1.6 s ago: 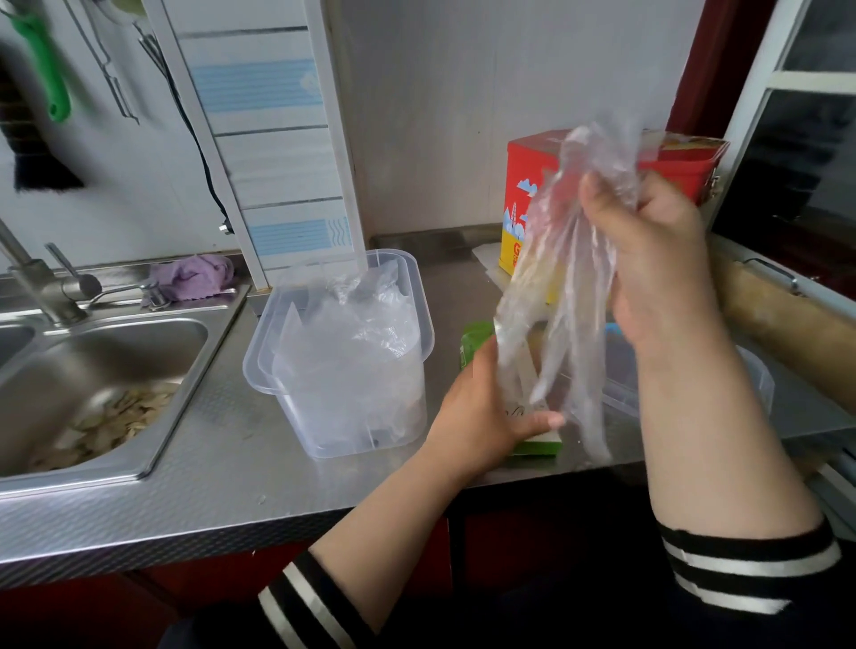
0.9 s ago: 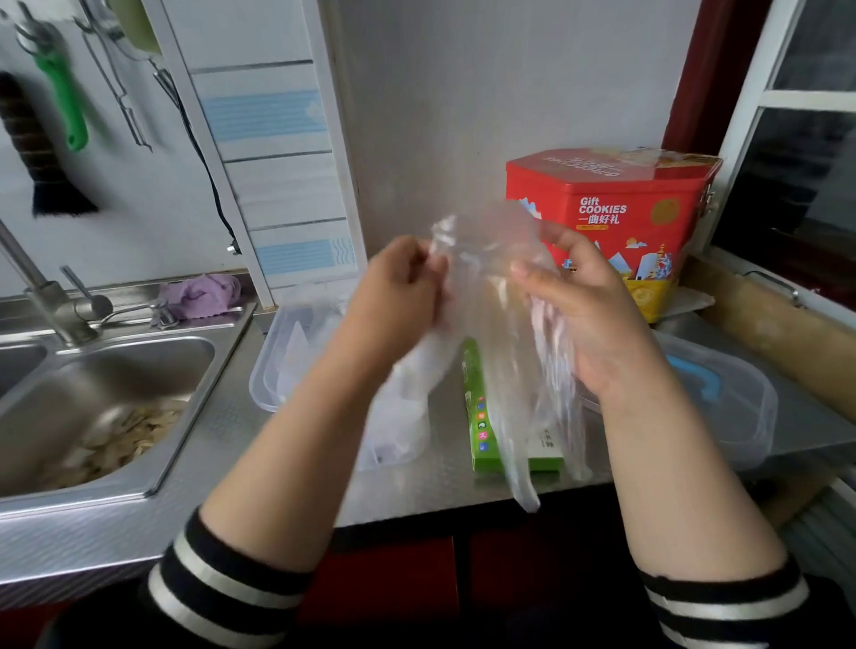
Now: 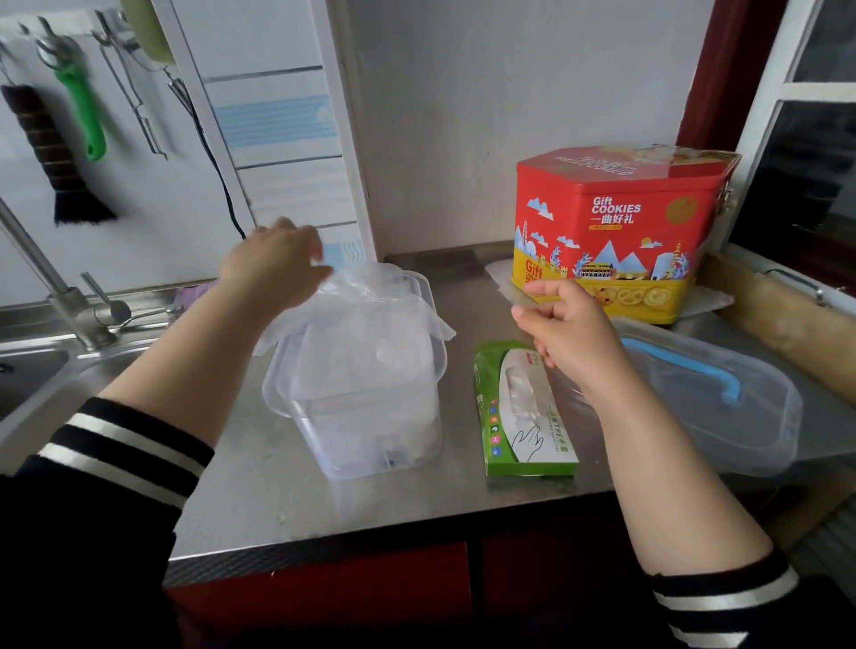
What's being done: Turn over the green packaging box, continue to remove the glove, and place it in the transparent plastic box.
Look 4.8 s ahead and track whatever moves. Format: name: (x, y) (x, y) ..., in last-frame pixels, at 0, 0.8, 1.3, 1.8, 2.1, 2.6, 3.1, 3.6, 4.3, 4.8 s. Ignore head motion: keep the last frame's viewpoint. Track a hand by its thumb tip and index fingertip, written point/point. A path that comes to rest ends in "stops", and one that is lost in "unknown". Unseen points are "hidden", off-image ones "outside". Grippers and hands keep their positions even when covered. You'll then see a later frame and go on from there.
clear plastic glove: (358, 328) (372, 360) (363, 370) (363, 370) (363, 370) (363, 370) (363, 370) (363, 370) (363, 370) hidden
clear plastic glove: hidden hidden hidden hidden (525, 400) (524, 395) (523, 371) (542, 323) (483, 324) (360, 291)
left hand: (331, 266)/(314, 249) (397, 357)/(392, 307) (589, 444)/(534, 332) (580, 458)/(487, 356) (567, 458)/(489, 360) (576, 458)/(508, 369) (570, 458)/(519, 382) (572, 462)/(520, 380) (505, 263)/(506, 279) (331, 262)/(316, 236)
right hand: (513, 304)/(521, 287) (514, 374)/(508, 378) (536, 382)/(532, 377) (517, 387)/(510, 399) (513, 374)/(524, 391) (498, 385)/(510, 385) (536, 315)/(534, 320) (598, 236)/(583, 235) (488, 239)/(516, 249) (408, 259)/(418, 229)

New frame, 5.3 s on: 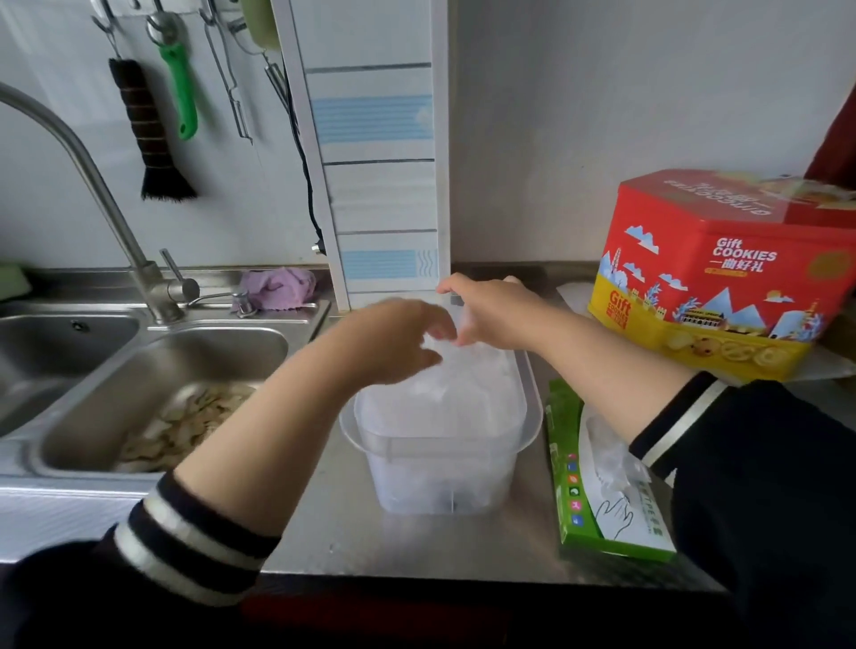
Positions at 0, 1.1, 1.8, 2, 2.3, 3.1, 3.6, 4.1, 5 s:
clear plastic glove: hidden hidden (638, 441) (631, 441) (683, 385) (454, 374) (457, 387) stops
left hand: (439, 353)/(456, 327) (671, 519)/(607, 403) (659, 522)/(589, 418) (658, 523)/(583, 409) (660, 525)/(586, 408) (651, 513)/(578, 407) (644, 508)/(577, 408) (646, 515)/(571, 404) (639, 519)/(577, 412)
right hand: (448, 338)/(439, 284) (613, 428)/(604, 443) (622, 354)/(614, 408) (582, 412)/(587, 426) (709, 280)/(678, 298) (447, 341)/(429, 296) (456, 302)/(448, 264) (586, 466)/(589, 444) (616, 380)/(607, 383)

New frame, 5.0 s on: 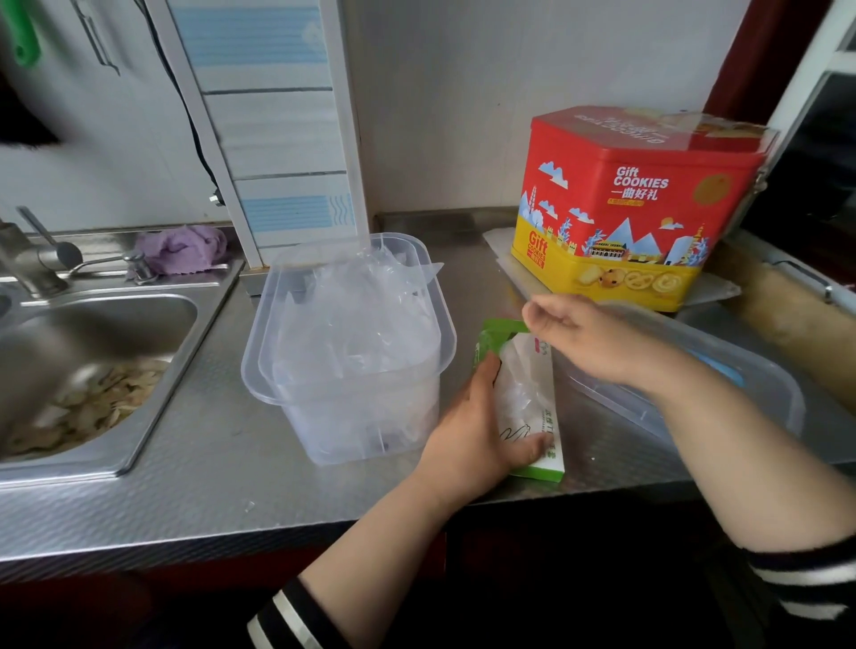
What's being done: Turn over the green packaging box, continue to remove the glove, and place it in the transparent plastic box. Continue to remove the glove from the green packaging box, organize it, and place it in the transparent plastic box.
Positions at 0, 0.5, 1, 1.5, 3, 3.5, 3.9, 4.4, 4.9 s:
green glove box: (522, 399) (523, 401) (510, 407) (496, 418) (479, 424) stops
clear plastic glove: (519, 375) (524, 375) (506, 371) (544, 222) (323, 295) (370, 297) (338, 302) (310, 286) (333, 308)
left hand: (547, 437)/(492, 346) (547, 437)/(495, 348) (524, 441)/(496, 363) (495, 464)/(481, 376) (250, 293)/(255, 225) (334, 272)/(324, 228) (277, 270)/(277, 235) (389, 312)/(372, 288) (385, 243)/(399, 234)
right hand: (516, 305)/(517, 315) (488, 361)/(537, 376) (500, 327)/(507, 362) (607, 102)/(595, 126) (355, 242)/(359, 211) (473, 259)/(475, 247) (448, 289)/(429, 265) (377, 281)/(385, 291) (488, 340)/(496, 333)

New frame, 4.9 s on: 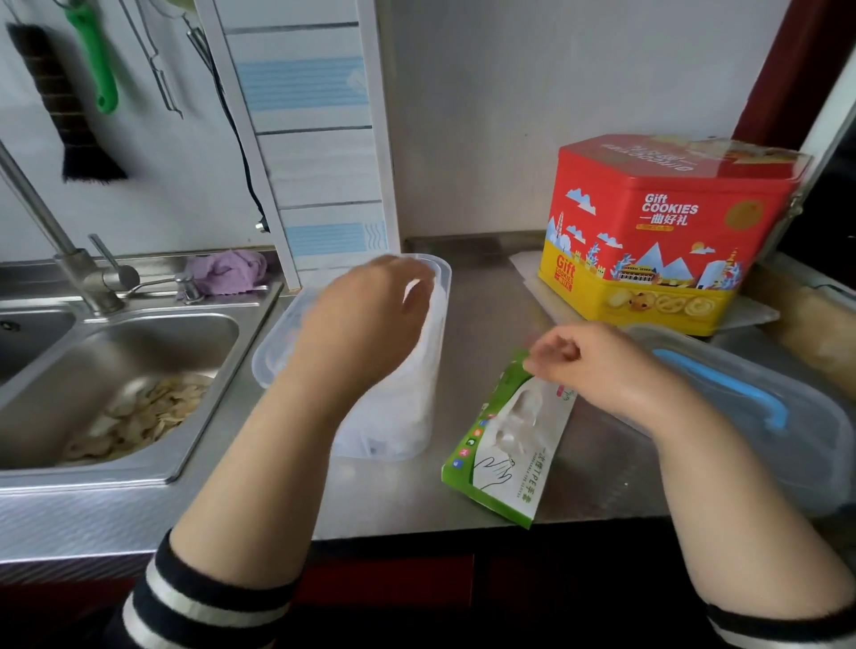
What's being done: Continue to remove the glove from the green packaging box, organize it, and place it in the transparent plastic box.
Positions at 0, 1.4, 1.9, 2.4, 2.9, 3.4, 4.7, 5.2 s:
green glove box: (514, 439) (528, 435) (525, 435) (528, 434) (528, 434) (530, 422) (532, 428) (541, 423)
clear plastic glove: hidden (524, 411) (508, 412) (519, 405) (516, 418) (510, 423) (527, 369) (605, 307)
left hand: (422, 270)/(435, 261) (552, 475)/(508, 399) (552, 468)/(507, 385) (550, 466)/(513, 400) (549, 459)/(505, 388) (548, 441)/(507, 379) (545, 429)/(496, 369) (600, 479)/(543, 353)
right hand: (518, 362)/(526, 355) (507, 369)/(512, 379) (504, 406)/(515, 415) (523, 372)/(514, 386) (517, 410)/(527, 417) (516, 399)/(518, 411) (521, 354)/(521, 379) (624, 210)/(590, 215)

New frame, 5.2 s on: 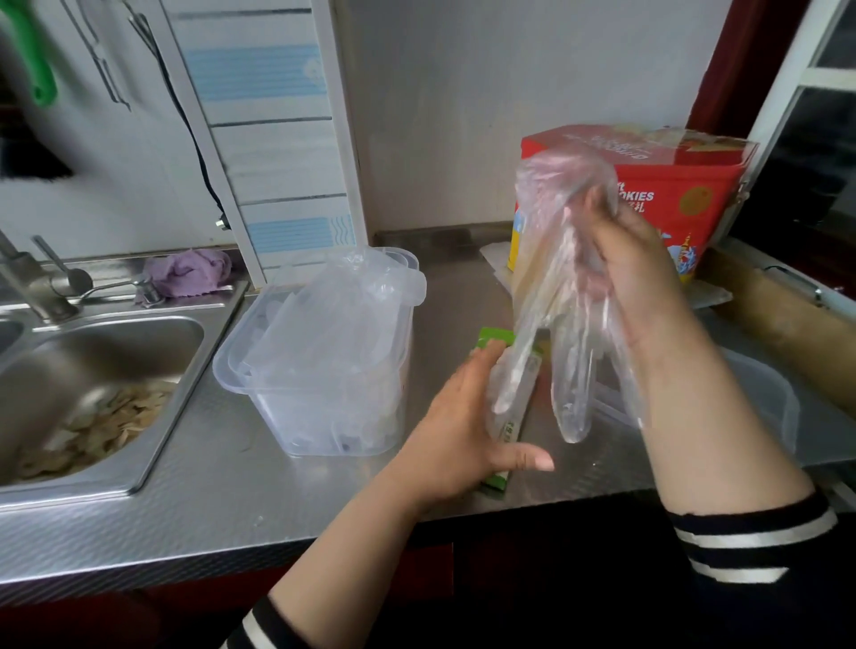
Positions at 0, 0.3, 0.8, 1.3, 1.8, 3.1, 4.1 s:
green glove box: (508, 405) (479, 411) (479, 411) (479, 411) (479, 411) (496, 406) (489, 409)
clear plastic glove: (564, 288) (566, 315) (365, 244) (340, 325) (345, 333) (332, 336) (332, 336)
left hand: (565, 456)/(510, 337) (531, 278)/(497, 258) (312, 228)/(295, 190) (386, 313)/(379, 258) (381, 368)/(384, 323) (527, 448)/(477, 348) (518, 435)/(463, 356)
right hand: (581, 192)/(549, 198) (595, 201)/(562, 206) (411, 217)/(424, 195) (386, 246)/(387, 223) (439, 273)/(445, 262) (486, 383)/(497, 406) (498, 371)/(497, 374)

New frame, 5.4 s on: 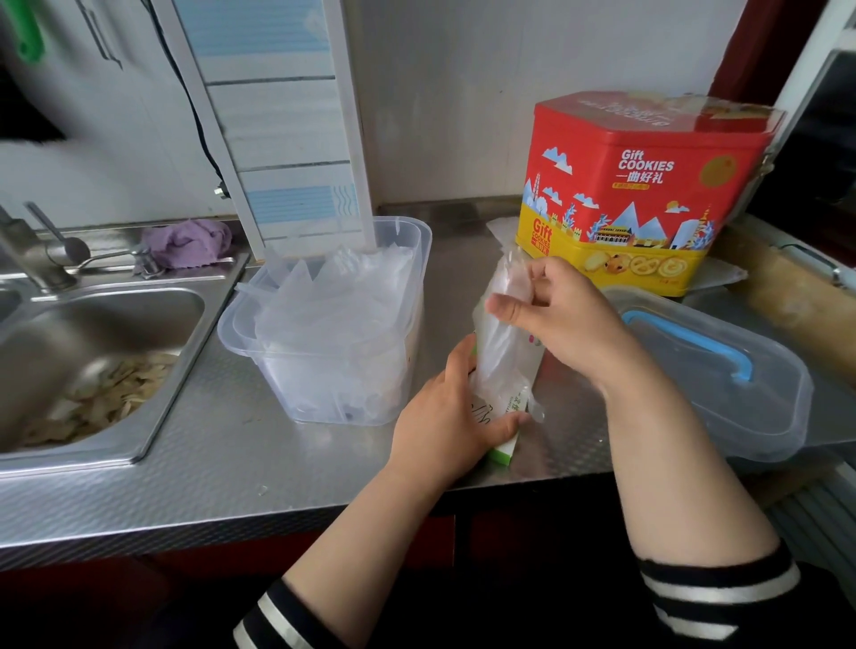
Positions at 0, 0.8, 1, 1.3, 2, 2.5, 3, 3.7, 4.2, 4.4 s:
green glove box: (508, 381) (513, 385) (515, 387) (490, 390) (490, 390) (490, 390) (490, 390) (490, 390) (490, 390) (514, 393)
clear plastic glove: (506, 332) (522, 314) (556, 281) (610, 254) (389, 265) (337, 270) (342, 296) (355, 316) (333, 304) (333, 304)
clear plastic glove: hidden hidden hidden hidden (540, 281) (540, 281) (540, 281) (513, 325) (504, 317) (513, 299)
left hand: (525, 413)/(476, 329) (523, 409)/(473, 329) (522, 409)/(470, 331) (580, 366)/(496, 265) (400, 160)/(374, 164) (312, 238)/(302, 192) (389, 300)/(386, 257) (378, 308)/(379, 295) (491, 248)/(483, 205) (547, 368)/(471, 245)
right hand: (472, 298)/(501, 290) (551, 202)/(553, 244) (613, 151)/(601, 211) (693, 59)/(641, 71) (455, 141)/(440, 159) (389, 218)/(405, 183) (387, 197)/(399, 163) (574, 182)/(567, 199) (501, 278)/(512, 303) (512, 265)/(509, 288)

